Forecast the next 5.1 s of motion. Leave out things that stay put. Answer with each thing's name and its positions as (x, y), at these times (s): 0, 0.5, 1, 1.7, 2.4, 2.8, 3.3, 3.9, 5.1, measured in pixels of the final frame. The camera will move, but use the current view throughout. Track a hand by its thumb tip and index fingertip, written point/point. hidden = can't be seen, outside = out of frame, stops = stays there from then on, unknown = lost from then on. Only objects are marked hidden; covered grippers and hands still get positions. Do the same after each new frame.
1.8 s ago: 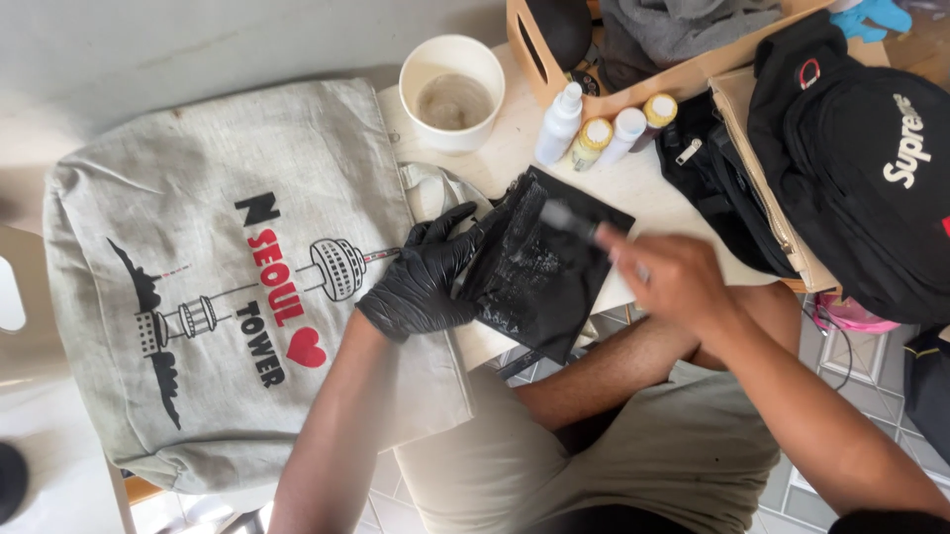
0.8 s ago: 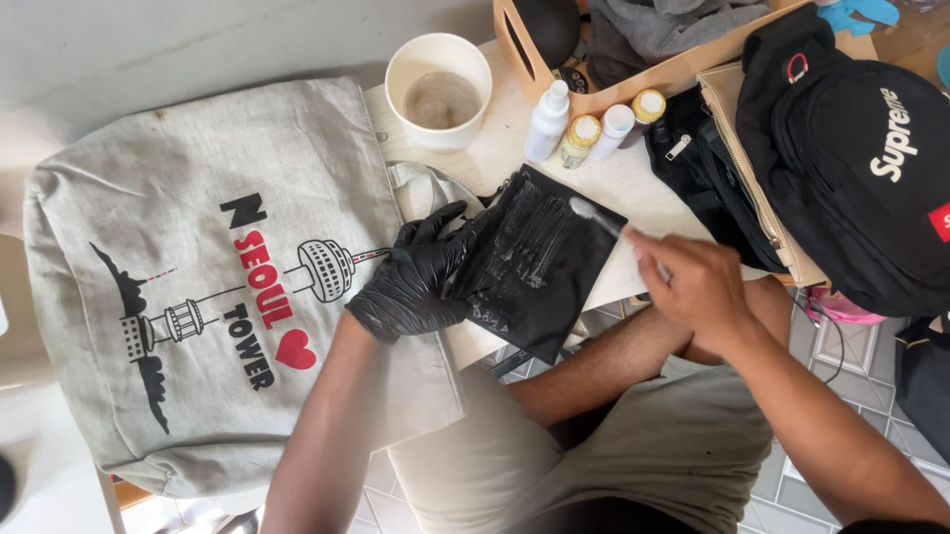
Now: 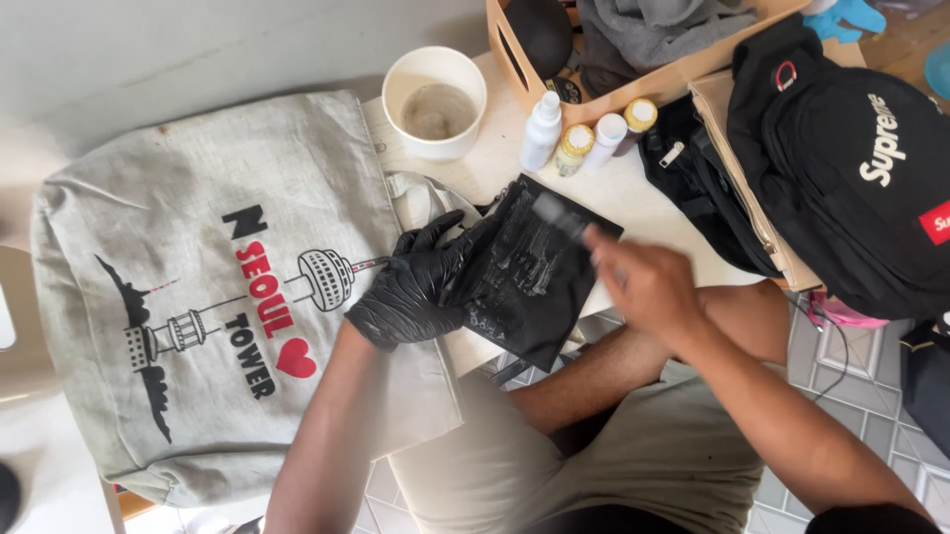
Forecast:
toothbrush: (589, 236) (567, 228) (605, 252) (602, 269) (562, 353) (566, 279) (540, 272) (596, 242) (596, 242)
white spray bottle: (540, 132) (540, 132) (540, 132) (540, 132) (540, 132) (540, 132) (540, 132) (540, 132) (614, 323)
right hand: (597, 266)/(581, 245) (581, 244)/(563, 229) (620, 271)/(600, 256) (608, 304)/(596, 296) (594, 353)/(574, 340) (575, 316)/(555, 296) (551, 311)/(532, 292) (567, 196)/(602, 143) (608, 334)/(594, 305)

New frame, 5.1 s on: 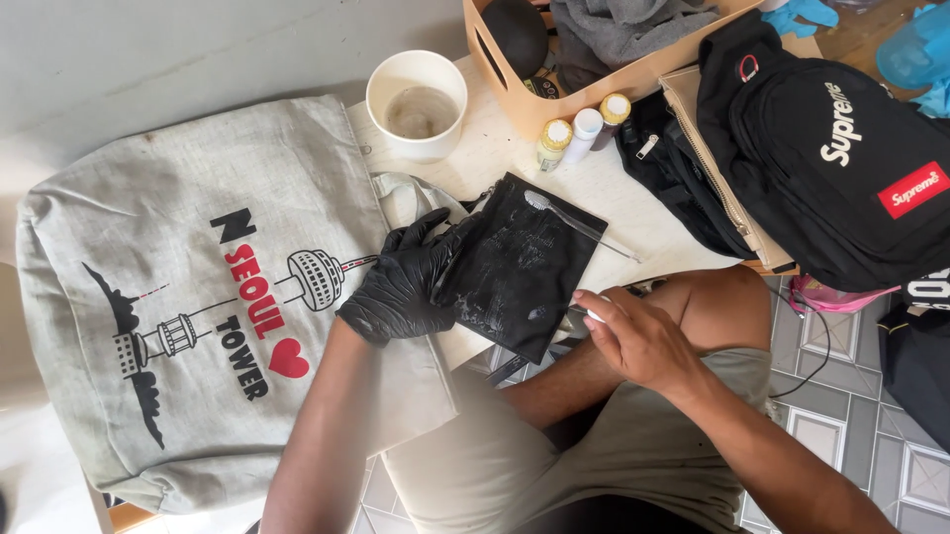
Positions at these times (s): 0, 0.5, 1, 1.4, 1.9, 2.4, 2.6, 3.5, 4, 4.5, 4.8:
toothbrush: (582, 230) (582, 230) (582, 230) (582, 230) (582, 221) (448, 127) (446, 121) (590, 197) (597, 260) (598, 264) (606, 275)
white spray bottle: (600, 311) (674, 258) (639, 158) stops
left hand: (459, 316)/(472, 220) (455, 316)/(473, 219) (448, 321)/(476, 223) (446, 324)/(481, 235) stops
right hand: (594, 322)/(580, 295) (668, 252)/(678, 210) (638, 149)/(651, 118) (627, 176)/(674, 111) (608, 243)/(608, 231) (489, 119)/(477, 119) (478, 123)/(477, 123) (633, 231)/(625, 223) (633, 297)/(625, 280) (626, 302)/(611, 272) (635, 291)/(617, 275)

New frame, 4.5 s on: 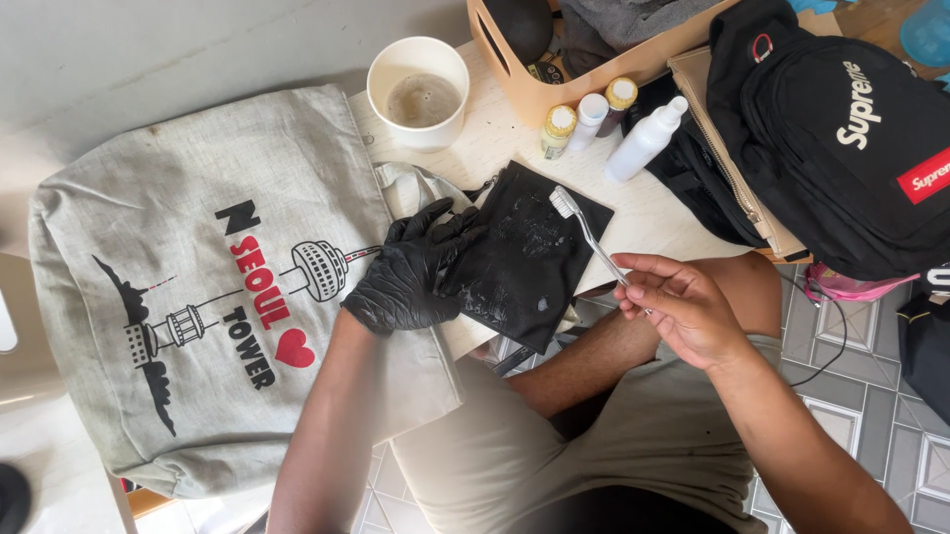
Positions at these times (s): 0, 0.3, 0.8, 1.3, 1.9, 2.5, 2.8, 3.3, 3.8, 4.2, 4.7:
toothbrush: (601, 252) (608, 263) (600, 302) (591, 319) (584, 336) (598, 293) (559, 334) (540, 322) (527, 299) (512, 297) (498, 304)
left hand: (455, 311)/(487, 227) (460, 309)/(484, 230) (476, 316)/(487, 229) (477, 317)/(488, 227) (477, 318)/(489, 229) (478, 319)/(489, 230) (479, 317)/(491, 228) (480, 314)/(488, 226) (480, 318)/(477, 210) stops
right hand: (632, 291)/(617, 261) (641, 280)/(623, 264) (628, 316)/(608, 294) (622, 337)/(599, 317) (623, 342)/(603, 322) (613, 324)/(596, 306) (596, 337)/(581, 320) (581, 325)/(560, 304) (564, 305)/(533, 284) (540, 308)/(517, 288) (535, 309)/(503, 287)

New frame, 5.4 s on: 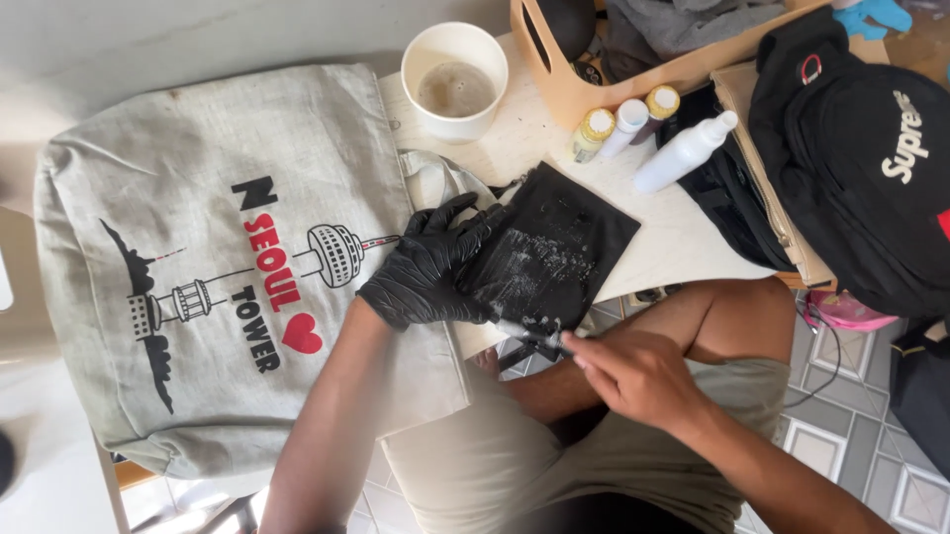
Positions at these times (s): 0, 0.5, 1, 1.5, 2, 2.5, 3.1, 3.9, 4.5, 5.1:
toothbrush: (557, 341) (580, 319) (595, 352) (618, 325) (626, 304) (650, 271) (586, 320) (560, 275) (595, 206) (526, 303)
left hand: (485, 320)/(504, 208) (484, 316)/(507, 212) (487, 317)/(516, 249) (490, 319)/(514, 258) (493, 319)/(513, 257) (493, 317)/(512, 257) (488, 320)/(510, 259) (488, 318)/(505, 220) stops
right hand: (593, 347)/(572, 323) (597, 349)/(581, 330) (628, 355)/(612, 336) (626, 356)/(612, 337) (652, 326)/(640, 309) (658, 298)/(649, 285) (628, 325)/(611, 312) (590, 283)/(587, 269) (599, 240)/(592, 220) (557, 307)/(535, 284)

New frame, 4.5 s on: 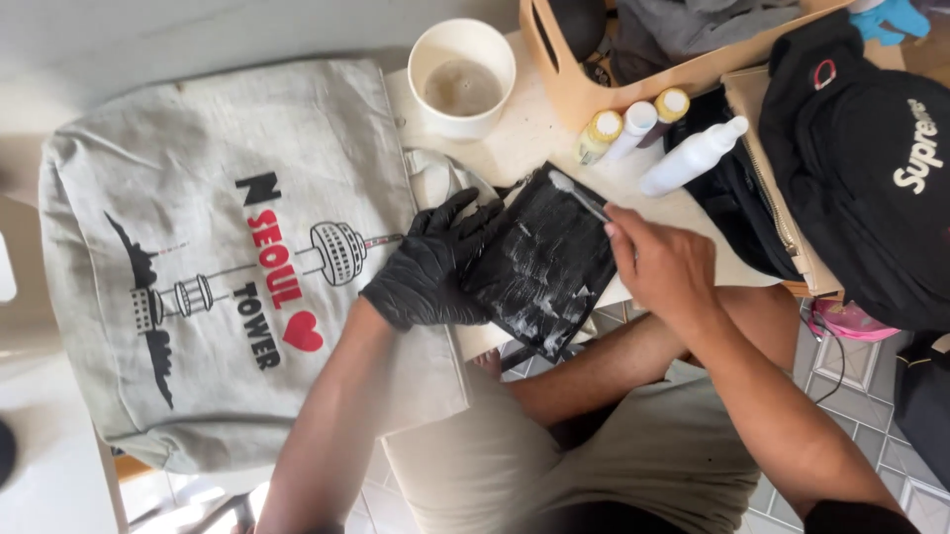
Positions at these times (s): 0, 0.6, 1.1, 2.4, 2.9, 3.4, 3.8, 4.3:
toothbrush: (601, 214) (529, 309) (524, 314) (556, 261) (605, 273) (633, 291) (671, 265) (636, 308)
left hand: (488, 324)/(508, 219) (487, 323)/(505, 220) (489, 326)/(505, 220) (479, 338)/(504, 230) (480, 276)/(507, 234) (480, 266)/(518, 234) (481, 268)/(521, 228) (495, 324)/(505, 211)
right hand: (604, 247)/(597, 228) (560, 313)/(539, 290) (552, 327)/(537, 308) (586, 264)/(575, 248) (632, 280)/(628, 264) (658, 307)/(656, 293) (672, 303)/(671, 291) (643, 335)/(637, 320)

